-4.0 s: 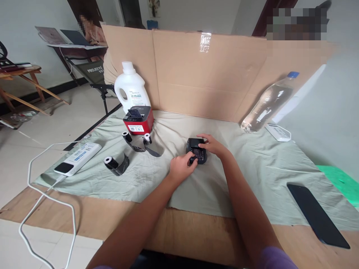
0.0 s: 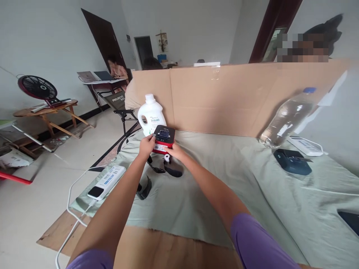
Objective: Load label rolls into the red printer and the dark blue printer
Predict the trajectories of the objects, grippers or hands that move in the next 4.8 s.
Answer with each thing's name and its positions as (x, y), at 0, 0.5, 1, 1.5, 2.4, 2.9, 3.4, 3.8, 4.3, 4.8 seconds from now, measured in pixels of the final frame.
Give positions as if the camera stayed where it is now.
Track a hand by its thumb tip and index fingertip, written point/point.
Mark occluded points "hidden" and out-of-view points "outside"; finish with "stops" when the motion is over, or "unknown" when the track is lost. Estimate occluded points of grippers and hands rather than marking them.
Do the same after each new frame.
red and black label printer: (163, 140) (221, 155) (219, 168) stops
left hand: (154, 138)/(156, 136) (215, 163)/(209, 150) (219, 181)/(210, 164) (218, 181)/(209, 164) (208, 175)/(209, 170) (207, 168)/(205, 174) (204, 169)/(206, 172) stops
right hand: (162, 148)/(165, 140) (220, 171)/(231, 151) (224, 185)/(233, 166) (225, 184)/(233, 164) (234, 181)/(232, 168) (237, 179)/(232, 169) (236, 179)/(232, 167) (234, 160)/(233, 171) (239, 149)/(230, 145) (225, 161)/(218, 160)

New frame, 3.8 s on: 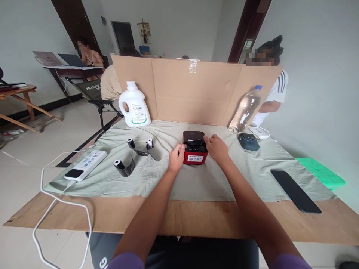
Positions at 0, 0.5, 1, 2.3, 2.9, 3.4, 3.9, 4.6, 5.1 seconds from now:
red and black label printer: (195, 148) (195, 148) (195, 148) (197, 136) (194, 143) (193, 146) (194, 146) stops
black label roll with white core: (120, 166) (120, 166) (120, 166) (120, 166) (120, 166) (123, 160) (186, 136) (193, 143) (194, 145)
black label roll with white core: hidden hidden (193, 145) (159, 136) stops
left hand: (183, 146)/(186, 149) (183, 146)/(186, 149) (183, 146)/(186, 148) (188, 154)/(187, 159) (185, 146)/(189, 145) (184, 146)/(188, 144) unknown
right hand: (205, 137)/(204, 148) (208, 127)/(203, 127) (199, 141)/(194, 141) (159, 137)/(158, 133) (130, 138)/(134, 144) (121, 163)/(121, 160) (188, 134)/(189, 132) (196, 138)/(194, 139) unknown

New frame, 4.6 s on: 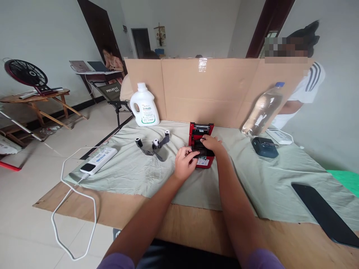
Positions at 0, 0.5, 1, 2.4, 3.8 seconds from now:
red and black label printer: (202, 150) (202, 151) (202, 150) (202, 150) (166, 120)
left hand: (194, 157)/(199, 153) (196, 158)/(201, 155) (196, 158)/(201, 155) (196, 158)/(201, 151) (156, 124)/(156, 110)

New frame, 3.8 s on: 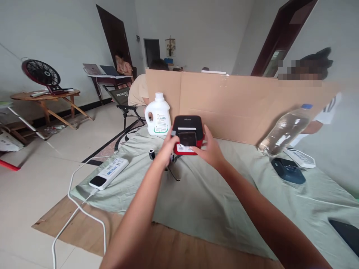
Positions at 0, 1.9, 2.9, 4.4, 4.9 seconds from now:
dark blue label printer: (288, 170) (267, 163) (220, 171) stops
red and black label printer: (188, 135) (162, 139) stops
left hand: (178, 140)/(178, 125) (225, 213)/(227, 196) (212, 173)/(211, 175) (213, 162)/(213, 161) (213, 165)/(217, 156)
right hand: (191, 148)/(201, 124) (254, 167)/(261, 166) (218, 184)/(229, 175) stops

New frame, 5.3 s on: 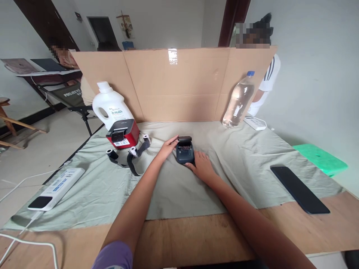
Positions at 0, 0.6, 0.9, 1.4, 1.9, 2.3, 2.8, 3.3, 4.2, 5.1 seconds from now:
dark blue label printer: (185, 152) (183, 151) (183, 151) (182, 151) (179, 152) (178, 151) (176, 142) (180, 157) (180, 151) (180, 151)
black label roll with white core: (147, 140) (147, 140) (147, 140) (147, 140) (147, 140) (147, 140) (146, 140) (164, 139) (183, 147) (177, 147)
thin black label roll: hidden (185, 148) (185, 148) (184, 145) (159, 133) (102, 180) (101, 177) stops
left hand: (178, 141)/(179, 136) (175, 142)/(176, 140) (174, 149)/(177, 143) (181, 159)/(177, 148) (181, 159)/(177, 148) (182, 160)/(177, 148) (180, 160)/(183, 157) (180, 157)/(179, 150) (176, 154)/(172, 151) (153, 150)/(165, 148)
right hand: (186, 162)/(192, 154) (186, 162)/(192, 156) (187, 162)/(192, 155) (187, 144)/(186, 145) (160, 133)/(162, 132) (100, 179)/(99, 176) (138, 136)/(141, 133) (163, 142)/(168, 137) (184, 141)/(183, 141) (157, 161)/(156, 160)

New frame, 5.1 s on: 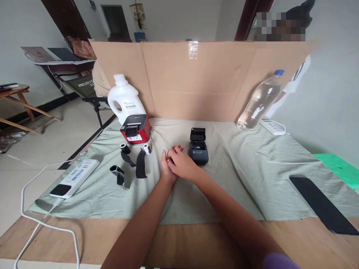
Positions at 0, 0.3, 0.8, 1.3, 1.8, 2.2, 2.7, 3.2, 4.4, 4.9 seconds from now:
black label roll with white core: (191, 147) (189, 147) (198, 143) (197, 144) (196, 143) (195, 146) hidden hidden hidden hidden
left hand: (167, 149)/(179, 147) (182, 150)/(184, 146) (202, 163)/(195, 151) (202, 166)/(200, 153) (202, 166)/(200, 154) (199, 167)/(200, 155) (195, 167)/(201, 163) (190, 157)/(190, 150) (186, 154)/(188, 144) (189, 153)/(191, 146)
right hand: (171, 161)/(170, 159) (189, 147)/(189, 145) (199, 141)/(198, 139) (196, 141)/(195, 140) (198, 142)/(194, 140) (199, 140)/(202, 132) (199, 145)/(197, 141) stops

